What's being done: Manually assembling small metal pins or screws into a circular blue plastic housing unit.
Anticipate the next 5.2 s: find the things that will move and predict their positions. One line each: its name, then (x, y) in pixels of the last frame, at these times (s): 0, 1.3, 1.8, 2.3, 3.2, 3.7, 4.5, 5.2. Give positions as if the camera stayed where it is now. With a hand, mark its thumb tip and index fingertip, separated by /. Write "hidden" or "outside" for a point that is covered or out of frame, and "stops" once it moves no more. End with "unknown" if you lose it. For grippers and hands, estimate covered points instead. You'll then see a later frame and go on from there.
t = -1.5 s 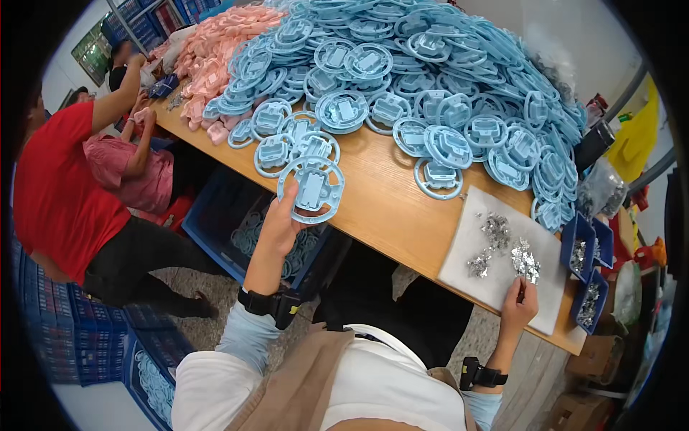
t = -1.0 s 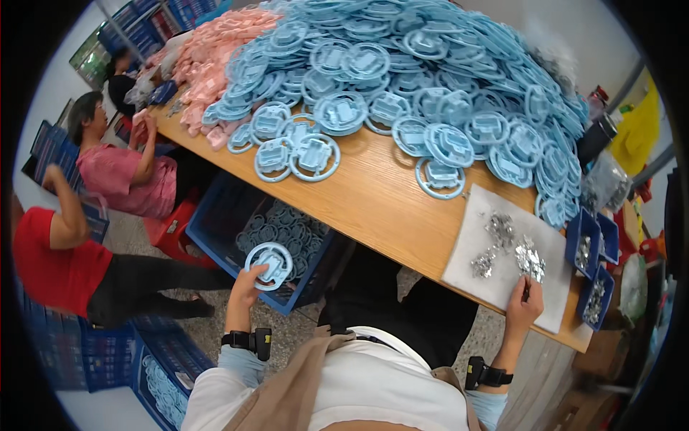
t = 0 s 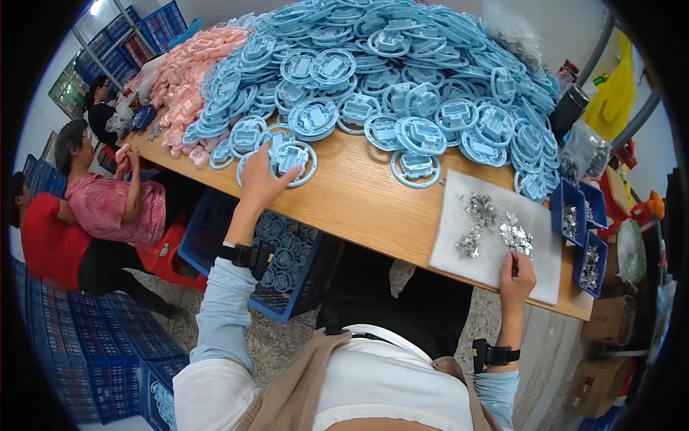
light blue circular plastic housing: (254, 170) (399, 213) (417, 216) (394, 219) (407, 233) (415, 244) (422, 248) (415, 270)
thin metal hand tool: (515, 263) (498, 238) (473, 205) (449, 179) (447, 202) (425, 244) (455, 220) (432, 240)
small metal contact piece: (442, 181) (442, 181) (442, 181) (441, 184) (426, 204) (430, 226) hidden hidden
left hand: (293, 168)/(268, 144) (389, 226)/(396, 179) (406, 221)/(408, 206) (392, 206)/(393, 201) (405, 213)/(411, 213) (422, 222)/(425, 223) (428, 238)/(431, 232) (422, 268)/(429, 259)
right hand: (511, 256)/(512, 254) (496, 246)/(496, 236) (433, 218)/(429, 210) (449, 182)/(446, 178) (435, 210)/(438, 203) (434, 240)/(437, 231) (440, 241)/(445, 229) (430, 259)/(437, 236)

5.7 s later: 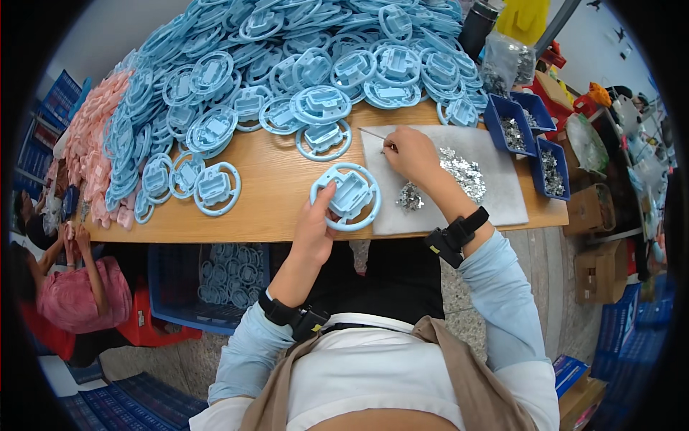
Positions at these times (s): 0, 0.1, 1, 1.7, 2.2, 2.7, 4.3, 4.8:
light blue circular plastic housing: (346, 196) (347, 195) (351, 198) (358, 202) (359, 201) (359, 201) (359, 212) (349, 207)
thin metal hand tool: (376, 136) (375, 141) (366, 182) (376, 189) (364, 192) (394, 162) (451, 176) (437, 182)
left hand: (333, 185)/(337, 182) (335, 185)/(338, 181) (346, 193)/(346, 186) (357, 201)/(352, 191) (362, 202)/(356, 190) (360, 203)/(352, 187) (353, 195)/(362, 192) (341, 192)/(352, 190)
right hand: (388, 148)/(391, 149) (389, 150)/(392, 150) (369, 186)/(369, 180) (374, 192)/(377, 183) (378, 198)/(380, 187) (377, 191)/(381, 177) (454, 179)/(451, 175) (445, 195)/(449, 191)

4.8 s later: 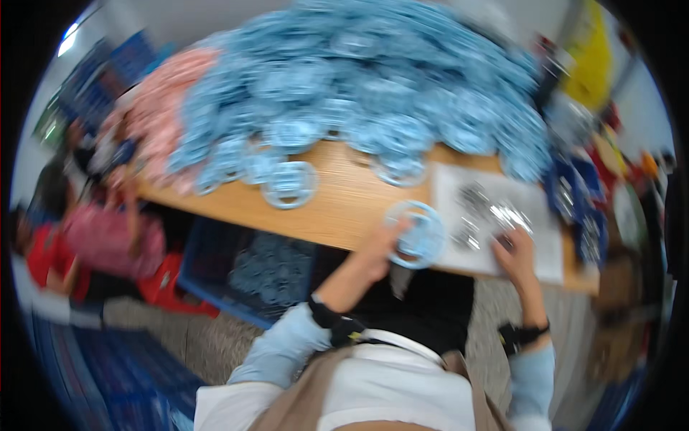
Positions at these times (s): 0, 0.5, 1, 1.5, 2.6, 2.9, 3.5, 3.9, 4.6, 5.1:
light blue circular plastic housing: (415, 234) (429, 245) (432, 245) (430, 249) (423, 242) (413, 231) (412, 244) (393, 245) (419, 221) (385, 227)
thin metal hand tool: (496, 230) (477, 233) (453, 215) (431, 255) (436, 221) (437, 212) (439, 218) (421, 219) (429, 237) (463, 218)
left hand: (412, 218)/(420, 218) (419, 218)/(431, 222) (424, 220)/(436, 222) (424, 224)/(435, 227) (418, 221)/(426, 221) (405, 209)/(415, 207) (392, 218)/(406, 217) (378, 217)/(393, 215) (423, 246)/(405, 189) (358, 225)/(381, 195)
right hand: (499, 244)/(504, 241) (464, 233)/(466, 231) (444, 229)/(447, 225) (440, 250)/(441, 233) (434, 266)/(436, 235) (442, 239)/(455, 210) (441, 240)/(437, 219) (419, 238)/(409, 224) (414, 237)/(412, 217) (448, 232)/(442, 225)

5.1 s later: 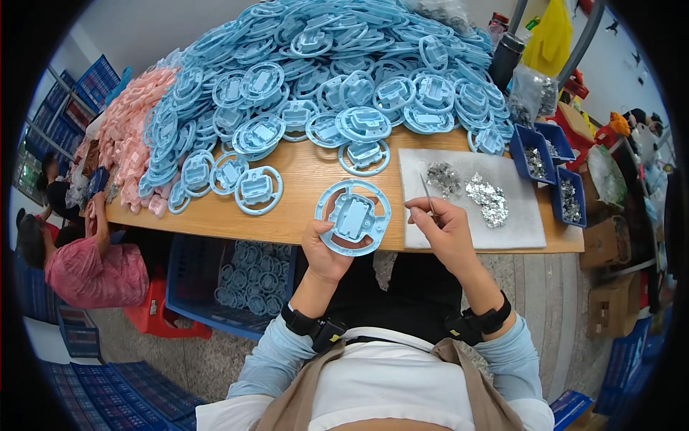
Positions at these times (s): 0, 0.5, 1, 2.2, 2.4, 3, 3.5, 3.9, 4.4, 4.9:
light blue circular plastic housing: (352, 218) (318, 239) (233, 282) hidden hidden hidden hidden hidden hidden hidden
light blue circular plastic housing: (258, 191) (258, 191) (258, 191) (343, 210) (349, 214) (369, 218) (376, 219) (396, 225) (400, 227) (398, 231)
thin metal hand tool: (427, 195) (409, 208) (421, 194) (465, 194) (483, 189) (459, 218) (455, 220) (460, 203) (434, 202) (419, 219)
left hand: (324, 220)/(343, 187) (292, 246)/(309, 213) (230, 261)/(205, 247) (323, 192)/(334, 191) (329, 194)/(340, 193) (351, 198)/(364, 198) (357, 199)/(369, 200) (379, 202)/(392, 206) (379, 206)/(393, 208) (391, 213)/(396, 210)
right hand: (415, 211)/(408, 206) (397, 220)/(390, 216) (411, 210)/(403, 207) (459, 194)/(460, 191) (478, 196)/(477, 194) (455, 220)/(451, 214) (452, 223)/(450, 215) (457, 220)/(460, 216) (418, 215)/(422, 210) (412, 223)/(416, 217)

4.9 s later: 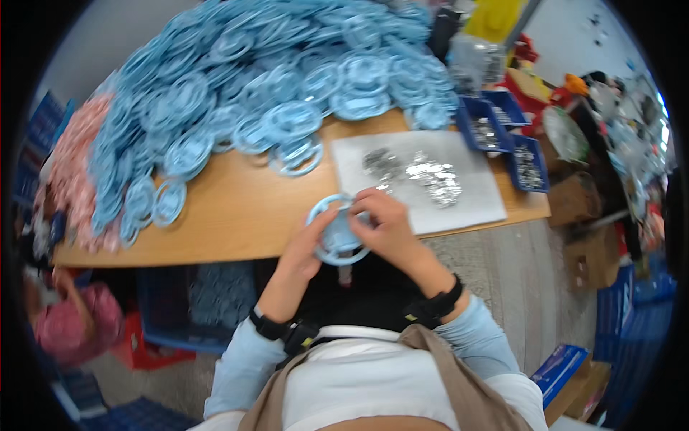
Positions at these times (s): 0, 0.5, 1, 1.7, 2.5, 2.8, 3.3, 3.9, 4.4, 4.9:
light blue circular plastic housing: (339, 230) (326, 225) (327, 226) (334, 221) (332, 219) (332, 221) (320, 214) (326, 222) (310, 205) (320, 212)
thin metal hand tool: (358, 213) (319, 212) (323, 208) (355, 192) hidden hidden hidden (399, 170) (399, 145) (424, 183)
left hand: (329, 212)/(334, 207) (315, 205)/(320, 197) (317, 208)/(321, 200) (329, 209)/(331, 203) (327, 207)/(329, 202) (328, 210)/(328, 204) (315, 207)/(317, 198) (317, 212)/(321, 210) (298, 197)/(302, 193) (305, 203)/(311, 198)
right hand: (352, 219)/(354, 212) (336, 223)/(335, 210) (337, 222)/(336, 208) (360, 212)/(355, 190) (360, 237)/(342, 208) (359, 239)/(343, 208) (355, 225)/(348, 193) (399, 178)/(395, 169) (407, 163)/(409, 158) (420, 191)/(419, 186)

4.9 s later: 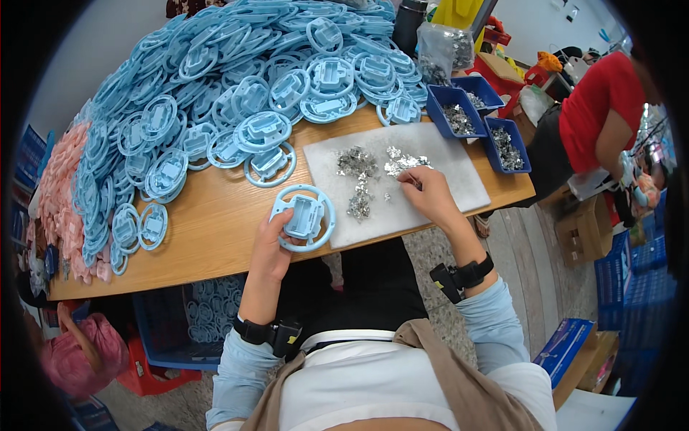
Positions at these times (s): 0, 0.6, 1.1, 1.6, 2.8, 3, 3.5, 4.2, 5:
light blue circular plastic housing: (301, 218) (302, 218) (301, 220) (300, 220) (316, 221) (298, 225) (303, 223) (301, 197) (297, 198)
thin metal hand tool: (405, 179) (404, 187) (406, 183) (395, 191) (323, 198) (310, 207) (282, 226) (279, 217) (276, 207)
left hand: (286, 210)/(292, 204) (286, 212)/(291, 204) (286, 213)/(291, 204) (286, 213)/(291, 203) (304, 216)/(309, 206) (285, 219)/(291, 207) (280, 218)/(287, 206) (278, 173)/(294, 169) (273, 183)/(290, 177)
right hand: (401, 187)/(400, 183) (397, 197)/(398, 193) (403, 189)/(399, 181) (390, 197)/(389, 192) (321, 203)/(323, 198) (302, 206)/(305, 199) (310, 225)/(312, 214) (300, 207)/(302, 189) (291, 218)/(293, 189)

